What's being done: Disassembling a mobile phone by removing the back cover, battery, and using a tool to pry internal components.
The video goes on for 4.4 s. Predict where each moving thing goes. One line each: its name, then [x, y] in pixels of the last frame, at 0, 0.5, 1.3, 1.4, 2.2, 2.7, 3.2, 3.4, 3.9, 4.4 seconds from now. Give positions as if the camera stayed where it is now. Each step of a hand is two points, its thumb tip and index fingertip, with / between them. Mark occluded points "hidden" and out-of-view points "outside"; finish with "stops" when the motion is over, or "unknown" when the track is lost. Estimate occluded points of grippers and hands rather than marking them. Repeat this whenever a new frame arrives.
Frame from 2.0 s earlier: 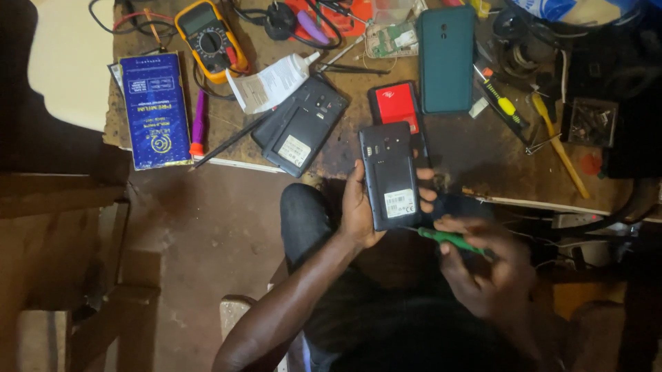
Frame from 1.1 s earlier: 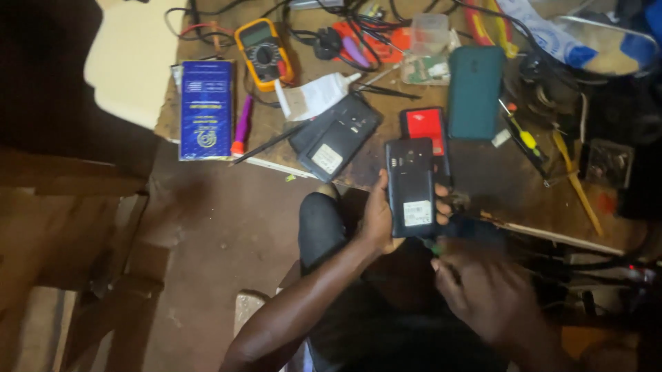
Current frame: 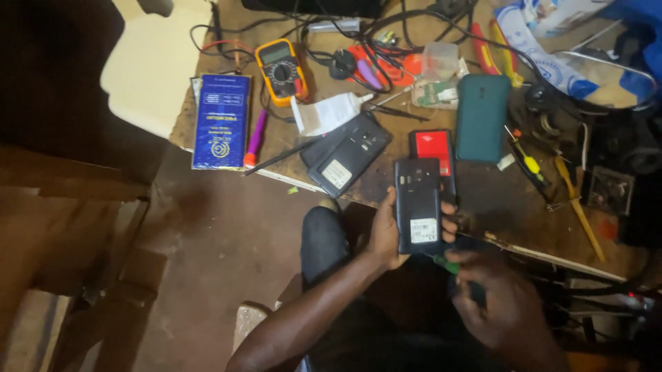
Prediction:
black smartphone with white label, no back cover: [419, 206] [418, 205] [419, 204] [419, 202] [418, 204] [421, 206] [424, 210] [430, 212] [434, 220] [411, 201]
green-handled screwdriver: [450, 266] [452, 264] [455, 265] [459, 262] [506, 220] [481, 221] [520, 211] [507, 196] [526, 199] [526, 199]
left hand: [390, 187]/[444, 192] [390, 186]/[445, 191] [393, 187]/[446, 190] [391, 186]/[445, 190] [391, 187]/[444, 185] [396, 184]/[447, 185] [397, 191]/[453, 195] [401, 194]/[459, 198] [404, 200]/[467, 208] [382, 185]/[442, 185]
right hand: [458, 287]/[455, 270] [457, 286]/[455, 273] [460, 298]/[457, 285] [457, 288]/[459, 274] [509, 240]/[508, 246] [479, 239]/[485, 242] [519, 225]/[523, 227] [512, 215]/[511, 210] [524, 227]/[524, 226] [476, 241]/[479, 235]

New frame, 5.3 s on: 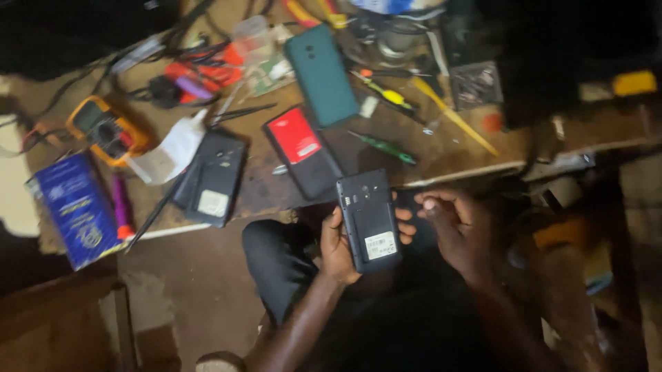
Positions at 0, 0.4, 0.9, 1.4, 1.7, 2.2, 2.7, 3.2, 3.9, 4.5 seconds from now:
black smartphone with white label, no back cover: [369, 221] [439, 224] [512, 236] [529, 244] [522, 244] [512, 243] [491, 239] [423, 232] [357, 237] [355, 247]
left hand: [340, 208]/[397, 194] [421, 209]/[459, 201] [486, 215]/[541, 223] [509, 222]/[557, 233] [506, 221]/[552, 234] [494, 221]/[540, 234] [472, 219]/[518, 227] [395, 215]/[450, 212] [368, 238]/[356, 204] [361, 253]/[351, 220]
right hand: [432, 202]/[428, 195] [517, 205]/[505, 202] [611, 240]/[608, 235] [632, 257]/outside [634, 269]/outside outside/[661, 269] outside [524, 246]/[539, 238] [386, 219]/[389, 211] [376, 248]/[376, 240]

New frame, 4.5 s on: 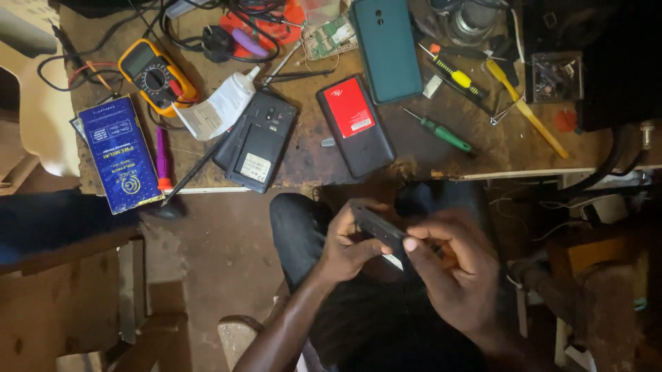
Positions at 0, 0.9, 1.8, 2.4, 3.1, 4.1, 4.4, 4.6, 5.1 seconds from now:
black smartphone with white label, no back cover: [383, 237] [381, 232] [384, 231] [392, 246] [398, 274] [368, 263] [366, 263] stops
small flat metal pry blade: hidden [411, 238] [415, 229] [412, 230] [409, 232] [379, 246] stops
left hand: [388, 244]/[381, 207] [384, 240]/[377, 204] [391, 240]/[369, 182] [400, 243]/[388, 202] [405, 267]/[403, 229] [374, 255]/[362, 218] [371, 252]/[359, 215] [373, 251]/[363, 212] [372, 249]/[364, 209]
right hand: [410, 243]/[411, 234] [416, 245]/[415, 235] [424, 231]/[415, 225] [417, 217]/[415, 210] [416, 237]/[414, 227] [385, 252]/[386, 242] [383, 252]/[385, 244] [386, 251]/[386, 241] [387, 257]/[387, 250]

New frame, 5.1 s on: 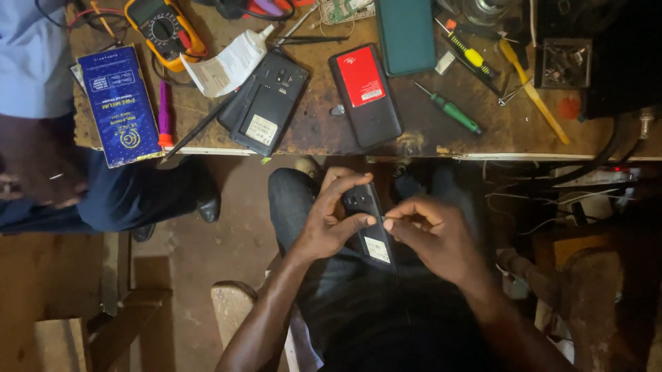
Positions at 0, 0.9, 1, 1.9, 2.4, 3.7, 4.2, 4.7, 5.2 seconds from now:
black smartphone with white label, no back cover: [368, 224] [367, 220] [366, 220] [365, 219] [366, 215] [356, 215] [355, 213] [355, 213] [351, 209]
small flat metal pry blade: [384, 219] [385, 224] [385, 224] [383, 225] [383, 223] hidden [375, 235] [377, 235] [384, 234]
left hand: [374, 217]/[370, 176] [370, 211]/[360, 174] [369, 211]/[360, 173] [372, 212]/[366, 172] [372, 209]/[363, 166] [374, 203]/[350, 150] [374, 203]/[346, 151] [372, 202]/[346, 151] [362, 196]/[335, 149]
right hand: [388, 226]/[388, 219] [391, 231]/[390, 222] [390, 231]/[389, 223] [389, 229]/[389, 225] [389, 229]/[389, 227] [382, 238]/[381, 228] [380, 240]/[379, 234] [381, 242]/[381, 231] [388, 246]/[388, 232]

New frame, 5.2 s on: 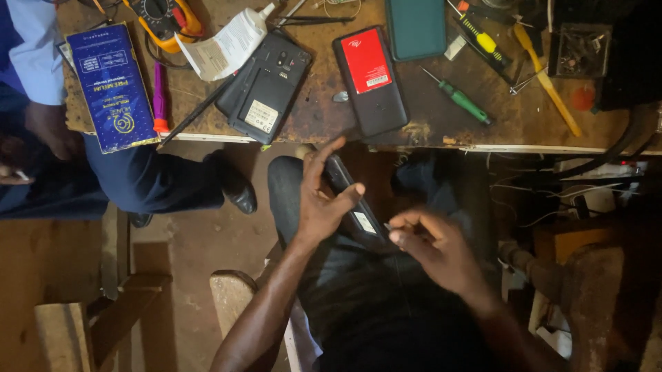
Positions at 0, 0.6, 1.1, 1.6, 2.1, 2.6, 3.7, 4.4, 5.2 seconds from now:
black smartphone with white label, no back cover: [355, 200] [348, 195] [348, 195] [346, 195] [345, 191] [349, 185] [386, 131] [409, 141] [381, 158]
left hand: [366, 188]/[339, 138] [346, 176]/[324, 140] [345, 175]/[322, 140] [344, 174]/[318, 140] [343, 172]/[315, 138] [349, 167]/[313, 127] [366, 117]/[333, 108] [399, 133]/[396, 112] [360, 150]/[349, 143]
right hand: [391, 239]/[392, 224] [392, 245]/[393, 235] [391, 243]/[393, 235] [392, 241]/[393, 233] [388, 235]/[389, 228] [394, 229]/[393, 222] [422, 162]/[425, 156] [421, 171]/[422, 160] [419, 187]/[416, 183]

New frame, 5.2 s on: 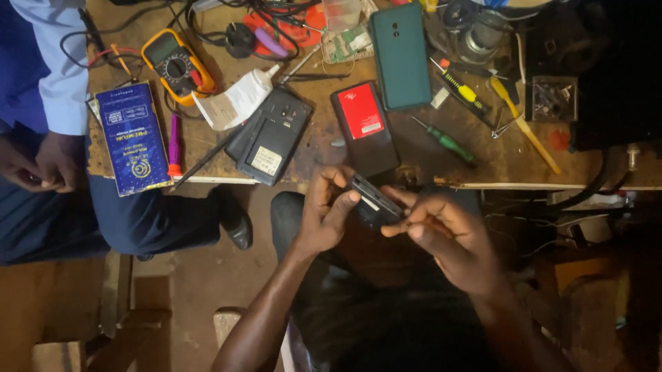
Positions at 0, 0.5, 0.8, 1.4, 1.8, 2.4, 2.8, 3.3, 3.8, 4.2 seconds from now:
black smartphone with white label, no back cover: [374, 202] [375, 203] [374, 204] [375, 200] [376, 205] [375, 228] [371, 229] [370, 225] stops
small flat metal pry blade: hidden [403, 217] [401, 221] [403, 213] [405, 206] [400, 203] [398, 201] [392, 204] [392, 207] [389, 221]
left hand: [356, 193]/[346, 187] [354, 192]/[345, 188] [354, 192]/[344, 187] [357, 190]/[347, 186] [360, 190]/[350, 174] [376, 198]/[379, 180] [368, 192]/[370, 175] stops
right hand: [409, 229]/[407, 225] [412, 224]/[410, 208] [409, 223]/[407, 210] [413, 211]/[406, 206] [415, 201]/[406, 193] [404, 201]/[405, 188] [405, 208]/[402, 196] [397, 210]/[398, 198] [399, 212]/[399, 201] [395, 225]/[394, 213]

